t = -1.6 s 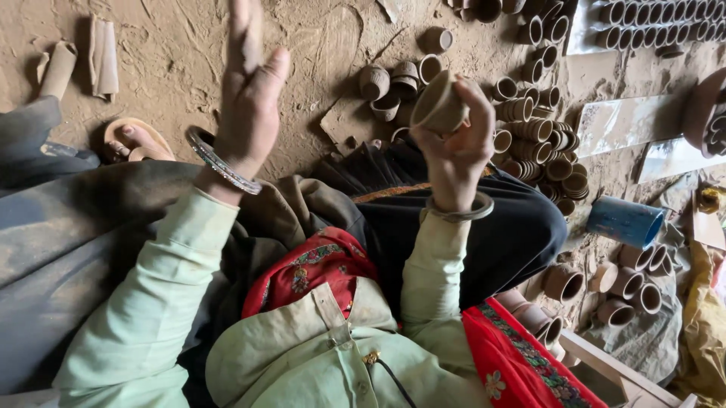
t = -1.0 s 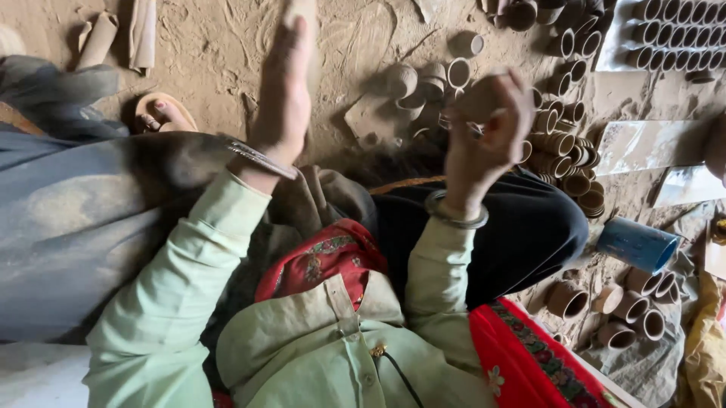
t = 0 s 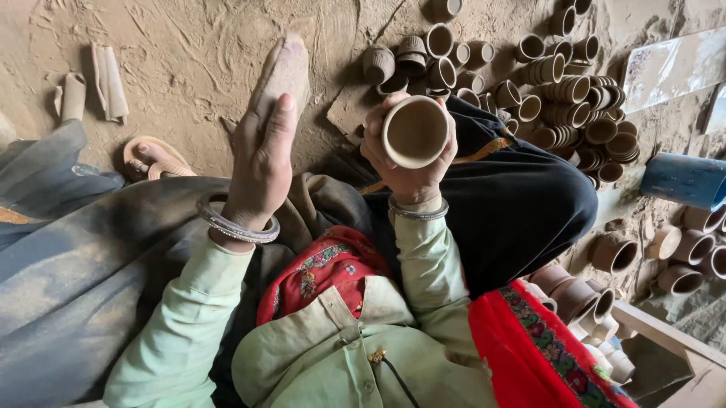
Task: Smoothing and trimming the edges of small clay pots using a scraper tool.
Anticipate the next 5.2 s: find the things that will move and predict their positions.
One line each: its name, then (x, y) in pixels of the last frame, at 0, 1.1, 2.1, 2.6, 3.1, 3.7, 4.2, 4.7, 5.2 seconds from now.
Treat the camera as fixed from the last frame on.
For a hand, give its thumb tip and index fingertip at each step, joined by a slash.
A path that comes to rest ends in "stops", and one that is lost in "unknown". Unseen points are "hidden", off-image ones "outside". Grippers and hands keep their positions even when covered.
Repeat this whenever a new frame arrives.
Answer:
flat sandpaper scraper sheet: (287, 85) (352, 124) (341, 130) (307, 97) (320, 102) (320, 104) (320, 102) (320, 100) (264, 132)
small ribbed clay cup: (415, 131) (418, 106) (418, 125) (414, 127) (417, 134) (398, 94) (391, 103) (383, 83) (365, 85)
left hand: (284, 97)/(288, 48) (359, 144)/(360, 90) (400, 164)/(401, 128) (317, 103)/(321, 61) (325, 117)/(331, 96) (325, 115)/(332, 93) (323, 114)/(332, 82) (324, 111)/(333, 79) (269, 155)/(268, 90)
right hand: (453, 102)/(392, 105) (458, 102)/(430, 77) (448, 114)/(418, 96) (430, 104)/(411, 96) (426, 101)/(413, 98) (441, 93)/(406, 56) (424, 98)/(364, 92) (407, 99)/(370, 82) (398, 88)/(367, 74)

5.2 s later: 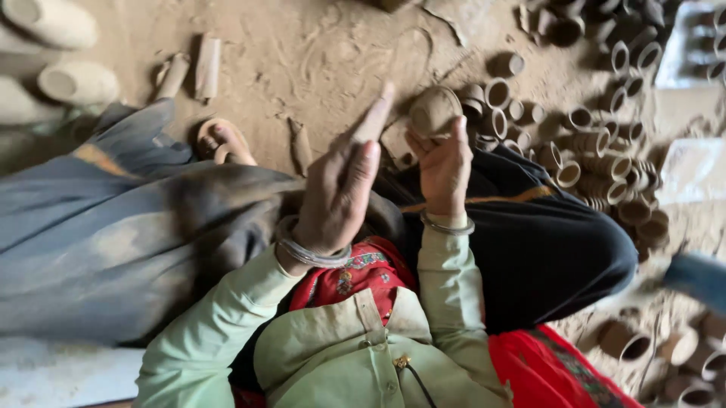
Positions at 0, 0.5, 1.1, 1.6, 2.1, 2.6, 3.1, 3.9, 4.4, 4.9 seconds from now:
flat sandpaper scraper sheet: (369, 125) (204, 207) (98, 300) (121, 263) (155, 211) (314, 167) (380, 140) (326, 91) (353, 114) (354, 114)
small ribbed clay cup: (434, 113) (348, 104) (52, 8) outside stops
small ribbed clay cup: (442, 107) (442, 107) (442, 107) (442, 107) (442, 107) (442, 107) (436, 104) (359, 97) (396, 137) (400, 132)
left hand: (369, 143)/(380, 92) (196, 236)/(221, 168) (61, 358)/(134, 264) (89, 320)/(147, 243) (124, 257)/(192, 185) (298, 202)/(295, 180) (366, 162)/(377, 138) (294, 66)/(319, 42) (338, 140)/(334, 106) (321, 109)/(346, 95)
right hand: (466, 122)/(437, 105) (372, 100)/(344, 86) (58, 53)/outside (108, 29)/outside (347, 148)/(357, 135) (389, 126)/(411, 108) (415, 122)/(440, 113) (373, 125)/(370, 112) (399, 160)/(438, 114) (406, 166)/(434, 118)

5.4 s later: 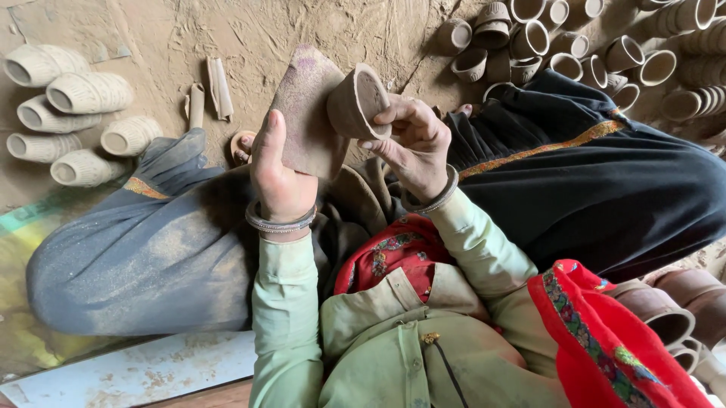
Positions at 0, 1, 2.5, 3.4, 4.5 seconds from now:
flat sandpaper scraper sheet: (307, 111) (327, 136) (333, 128) (351, 176) (321, 160)
small ribbed clay cup: (360, 104) (350, 110) (435, 113) (405, 122) (374, 136)
left hand: (269, 118)/(297, 93) (301, 117)/(324, 87) (315, 141)/(332, 126) (398, 157)/(400, 162) (386, 175)/(397, 143)
right hand: (366, 145)/(379, 119) (365, 150)/(405, 72) (457, 76)/(405, 108) (431, 99)/(396, 100) (391, 100)/(367, 117)

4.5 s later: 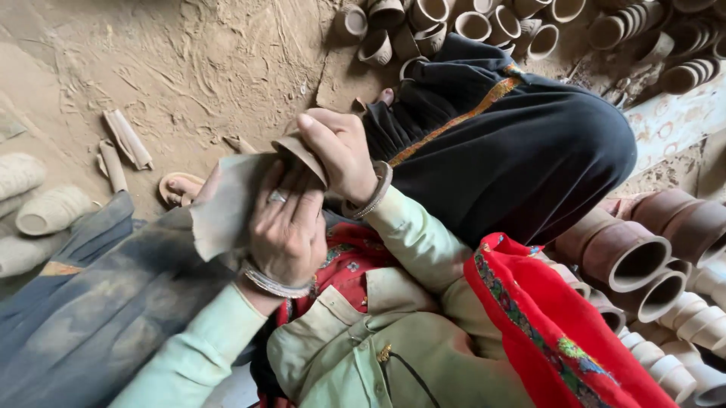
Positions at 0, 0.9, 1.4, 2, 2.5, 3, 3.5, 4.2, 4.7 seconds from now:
flat sandpaper scraper sheet: (240, 202) (275, 190) (144, 180) (226, 205) (262, 187) (208, 171) (275, 196) (233, 178) (242, 133)
small ribbed clay cup: (304, 156) (329, 129) (331, 134) (300, 146) (289, 122) (311, 140) (305, 140) (309, 138) (316, 131)
left hand: (314, 198)/(316, 165) (243, 188)/(267, 155) (196, 198)/(171, 142) (315, 207)/(314, 165) (310, 178)/(299, 142) (294, 171)/(316, 136) (334, 185)/(316, 143) (311, 176)/(318, 146) (300, 171)/(311, 145)
right hand: (307, 119)/(293, 139) (353, 85)/(302, 105) (316, 94)/(296, 141) (312, 114)/(281, 133) (286, 122)/(286, 103) (325, 103)/(291, 127) (321, 105)/(295, 113) (323, 101)/(303, 112) (315, 114)/(307, 110)

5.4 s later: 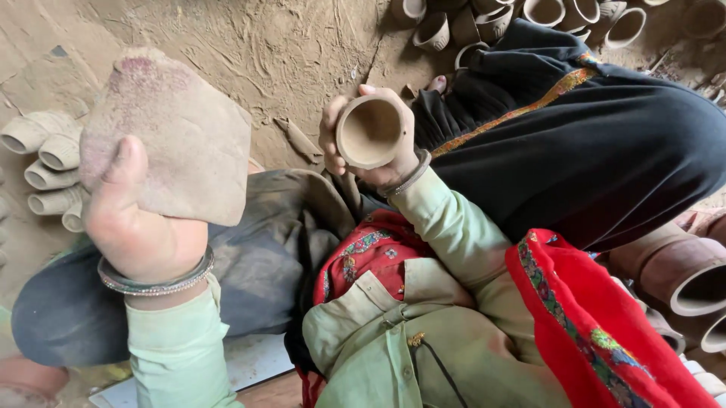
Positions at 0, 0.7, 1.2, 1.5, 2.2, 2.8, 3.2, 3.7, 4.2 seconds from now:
flat sandpaper scraper sheet: (170, 136) (232, 100) (253, 107) (255, 117) (306, 177) (316, 165) (307, 151) (220, 108) (260, 118)
small ribbed clay cup: (371, 131) (343, 118) (349, 123) (357, 99) (366, 133) (372, 125) (366, 117) (376, 123) (377, 114)
left hand: (127, 148)/(135, 85) (226, 116)/(234, 87) (252, 125)/(244, 78) (250, 124)/(234, 71) (363, 176)/(371, 153) (371, 165)/(374, 148) (360, 151)/(360, 151) (195, 106)/(192, 59) (299, 137)/(273, 70)
right hand: (369, 85)/(331, 125) (350, 103)/(314, 122) (373, 86)/(333, 100) (396, 79)/(347, 82) (370, 96)/(359, 113) (377, 90)/(358, 107) (382, 81)/(361, 95) (390, 77)/(349, 106) (394, 81)/(344, 114)

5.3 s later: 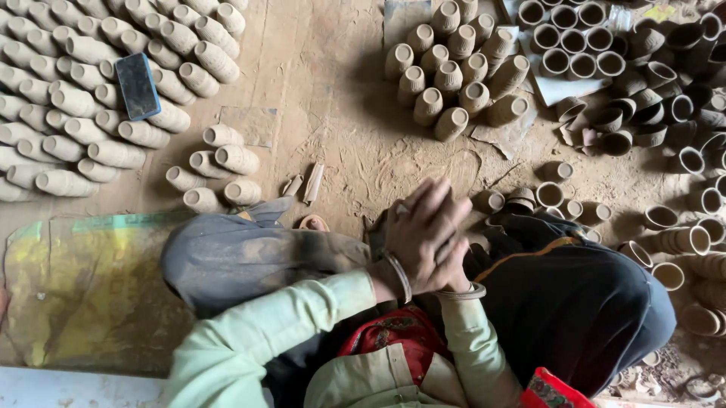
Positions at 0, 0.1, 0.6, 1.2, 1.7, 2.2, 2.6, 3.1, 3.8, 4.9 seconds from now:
flat sandpaper scraper sheet: (411, 227) (398, 240) (400, 211) (419, 224) (414, 243) (412, 214) (403, 242) (424, 240) (416, 234) (398, 220)
small ribbed clay cup: hidden hidden hidden hidden hidden (410, 245) hidden hidden hidden (470, 255)
left hand: (464, 240)/(461, 198) (451, 300)/(477, 276) (407, 194)/(411, 178) (436, 233)/(448, 210) (473, 295)/(492, 272) (417, 200)/(428, 192) (439, 256)/(450, 234) (457, 244)/(462, 211) (443, 228)/(449, 199) (398, 203)/(401, 180)
right hand: (393, 214)/(391, 214) (377, 210)/(377, 211) (401, 223)/(400, 222) (409, 229)/(405, 222) (415, 218)/(414, 212) (415, 241)/(406, 233) (408, 247)/(409, 237) (423, 240)/(404, 232) (410, 243)/(403, 237) (481, 244)/(443, 250)

